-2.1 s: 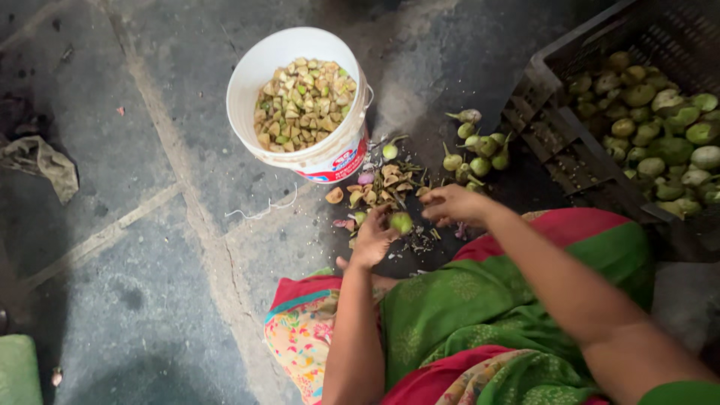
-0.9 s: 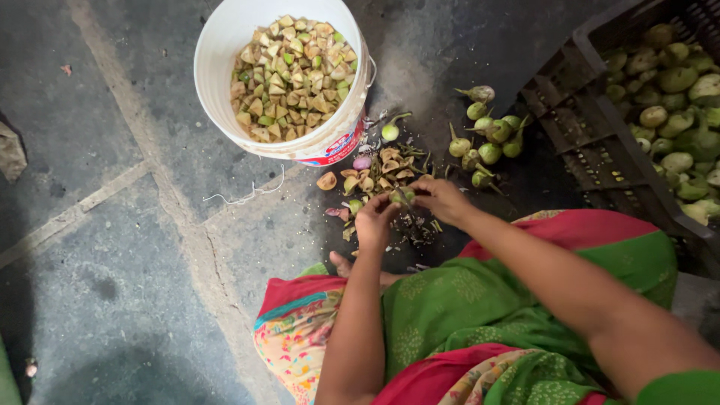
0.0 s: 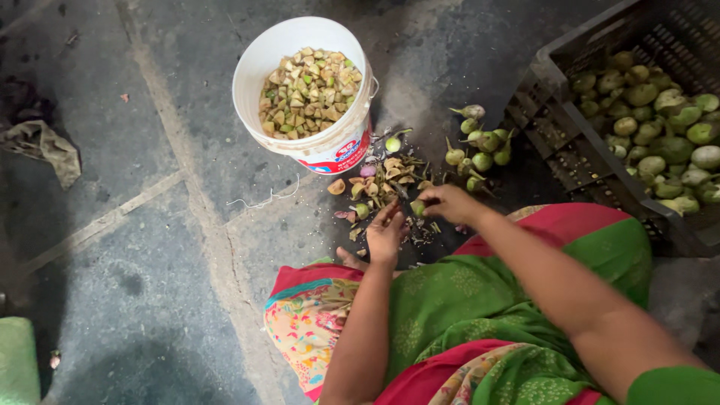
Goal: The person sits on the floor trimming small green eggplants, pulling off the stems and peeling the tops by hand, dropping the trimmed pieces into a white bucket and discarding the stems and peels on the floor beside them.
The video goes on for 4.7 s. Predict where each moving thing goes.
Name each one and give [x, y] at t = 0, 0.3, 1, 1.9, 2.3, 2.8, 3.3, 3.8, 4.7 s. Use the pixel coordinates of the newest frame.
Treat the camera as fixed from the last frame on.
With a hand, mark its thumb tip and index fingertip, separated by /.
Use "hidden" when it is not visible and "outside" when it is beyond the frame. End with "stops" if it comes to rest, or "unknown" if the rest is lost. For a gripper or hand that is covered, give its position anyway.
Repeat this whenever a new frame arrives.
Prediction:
small green eggplant: [417, 208] [408, 205] [405, 213] [409, 212] [402, 206] [400, 207] [408, 205] [403, 200] [414, 211]
left hand: [400, 211]/[396, 199] [408, 215]/[398, 201] [399, 209]/[403, 211] [405, 211]/[406, 207] [398, 209]/[397, 201] [397, 205]/[397, 203] [403, 207]/[403, 201] [402, 198]/[398, 193] [397, 198]/[408, 190]
right hand: [422, 214]/[414, 204] [417, 209]/[410, 198] [407, 203]/[405, 208] [416, 211]/[409, 200] [414, 204]/[409, 198] [407, 204]/[402, 199] [407, 210]/[402, 197] [406, 201]/[403, 195] [413, 204]/[411, 201]

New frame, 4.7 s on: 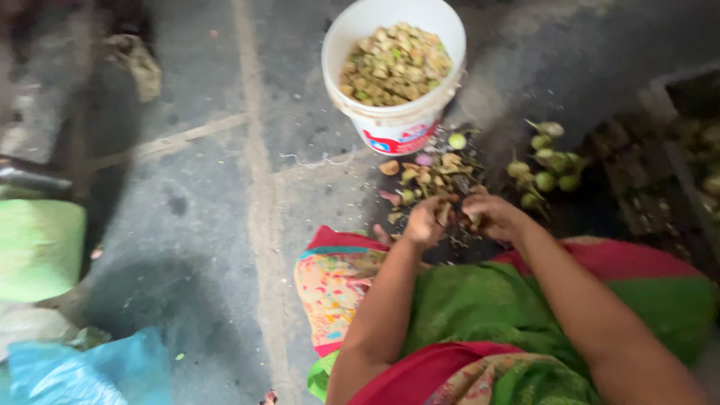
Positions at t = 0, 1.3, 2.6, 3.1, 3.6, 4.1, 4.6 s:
small green eggplant: [459, 214] [452, 206] [452, 208] [444, 205] [472, 227] [472, 97] hidden
left hand: [446, 195]/[459, 191] [448, 212]/[445, 202] [448, 212]/[448, 204] [442, 207]/[441, 201] [456, 224]/[448, 220] [450, 227]/[445, 216] [465, 232]/[454, 227]
right hand: [461, 206]/[459, 203] [460, 210]/[457, 204] [461, 209]/[458, 202] [454, 204]/[452, 198] [454, 211]/[456, 216] [459, 98]/[457, 87] [485, 137]/[486, 138]

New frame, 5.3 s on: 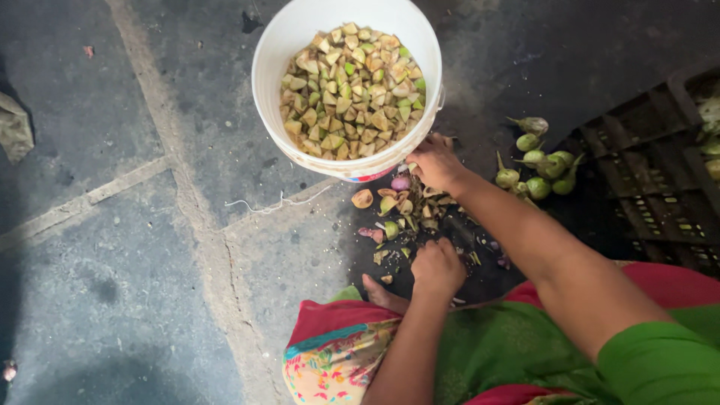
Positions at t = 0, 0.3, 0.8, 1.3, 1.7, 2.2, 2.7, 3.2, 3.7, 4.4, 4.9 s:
small pale green eggplant: [435, 155] [434, 155] [438, 151] [505, 233] [464, 259] [435, 242] [436, 228] [412, 222] [442, 227] [438, 227] [433, 216]
left hand: [456, 255]/[443, 247] [463, 256]/[445, 249] [463, 248]/[448, 248] [500, 207]/[514, 222] [467, 241]/[473, 230] [439, 242]/[429, 214] [433, 239]/[426, 214] [413, 227]/[404, 212] [432, 232]/[427, 210] [432, 234]/[428, 223] [424, 224]/[417, 210]
right hand: [413, 173]/[405, 161] [426, 140]/[427, 132] [423, 159]/[430, 132] [499, 231]/[495, 207] [460, 158]/[453, 119] [469, 222]/[462, 203] [447, 226]/[444, 218] [461, 213]/[453, 208] [447, 237]/[442, 216] [447, 230]/[438, 216] [440, 219]/[432, 204]

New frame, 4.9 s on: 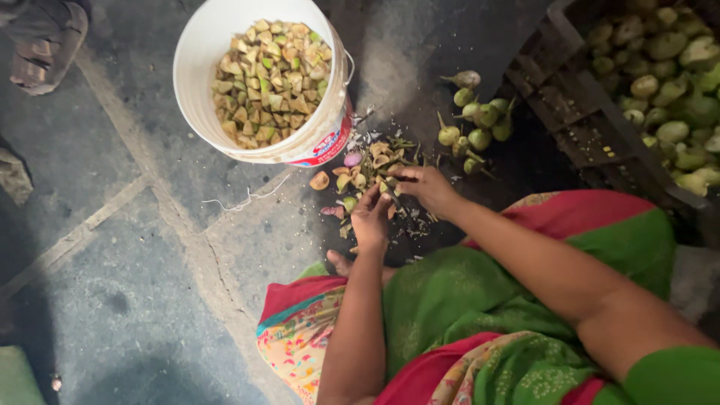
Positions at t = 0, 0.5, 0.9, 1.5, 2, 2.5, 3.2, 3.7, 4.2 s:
small pale green eggplant: [388, 186] [402, 177] [401, 187] [392, 191] [400, 199] [398, 187] [389, 189] stops
left hand: [387, 195]/[380, 184] [374, 189]/[383, 183] [402, 198]/[394, 186] [394, 196]/[389, 186] [395, 195]/[394, 194] [381, 187]/[381, 176] [387, 189]/[386, 185] [390, 196]/[389, 190] [392, 192]/[390, 190]
right hand: [396, 187]/[388, 176] [411, 170]/[395, 171] [405, 200]/[402, 180] [406, 194]/[400, 183] [405, 190]/[401, 180] [405, 182]/[401, 178] [400, 187]/[397, 183] stops

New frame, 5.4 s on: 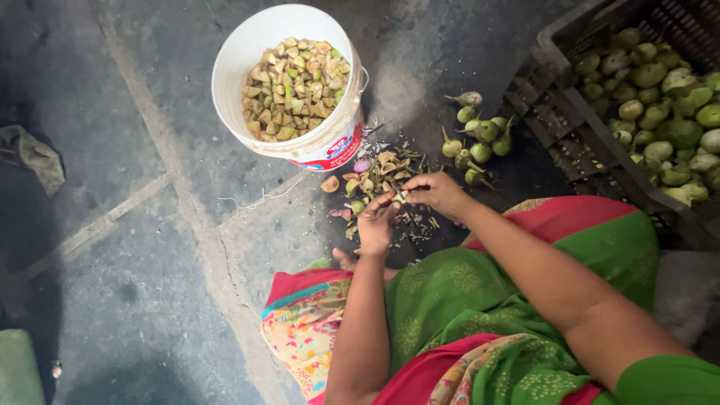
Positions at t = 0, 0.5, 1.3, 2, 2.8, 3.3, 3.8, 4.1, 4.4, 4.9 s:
small pale green eggplant: [399, 197] [397, 201] [400, 196] [401, 209] [410, 197] [400, 197] [395, 201] [409, 162] [405, 198] [396, 198]
left hand: [397, 204]/[393, 194] [395, 204]/[394, 197] [395, 204]/[394, 198] [405, 212]/[400, 195] [414, 210]/[399, 199] [397, 205]/[391, 198] [394, 202]/[391, 199] [364, 186]/[362, 192] [393, 202]/[390, 189] [394, 202]/[392, 193]
right hand: [408, 199]/[403, 192] [403, 198]/[401, 195] [403, 199]/[398, 195] [414, 160]/[421, 153] [418, 204]/[413, 195] [409, 205]/[405, 192] [405, 200]/[400, 194] [411, 168]/[406, 160] [409, 192]/[402, 185] [406, 195]/[402, 191]

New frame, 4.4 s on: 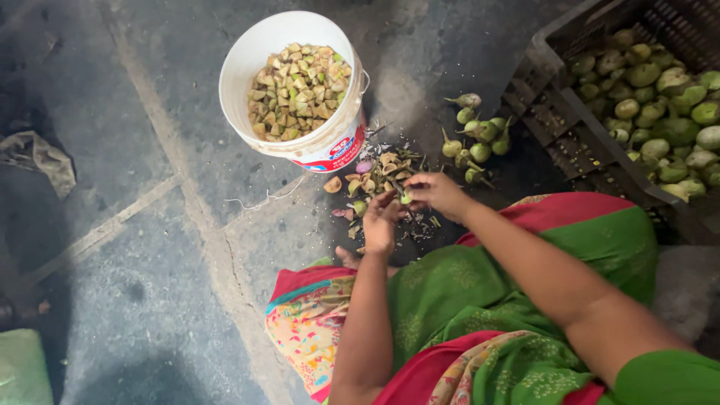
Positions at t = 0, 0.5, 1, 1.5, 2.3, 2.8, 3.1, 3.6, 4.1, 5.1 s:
small pale green eggplant: [406, 198] [397, 199] [406, 197] [400, 198] [421, 207] [404, 199] [401, 198] [419, 214] [367, 86] hidden
left hand: [395, 203]/[392, 189] [396, 203]/[394, 194] [396, 207]/[396, 201] [397, 205]/[396, 196] [413, 208]/[403, 203] [401, 206]/[395, 196] [397, 201]/[396, 193] [405, 215]/[403, 213] [427, 227]/[419, 222] [496, 293]/[506, 286]
right hand: [410, 192]/[403, 186] [407, 196]/[403, 192] [416, 192]/[409, 189] [408, 198]/[402, 189] [409, 196]/[407, 199] [410, 202]/[407, 195] [408, 197]/[404, 193] [409, 205]/[408, 206] [366, 112]/[361, 86] [478, 131]/[484, 113]

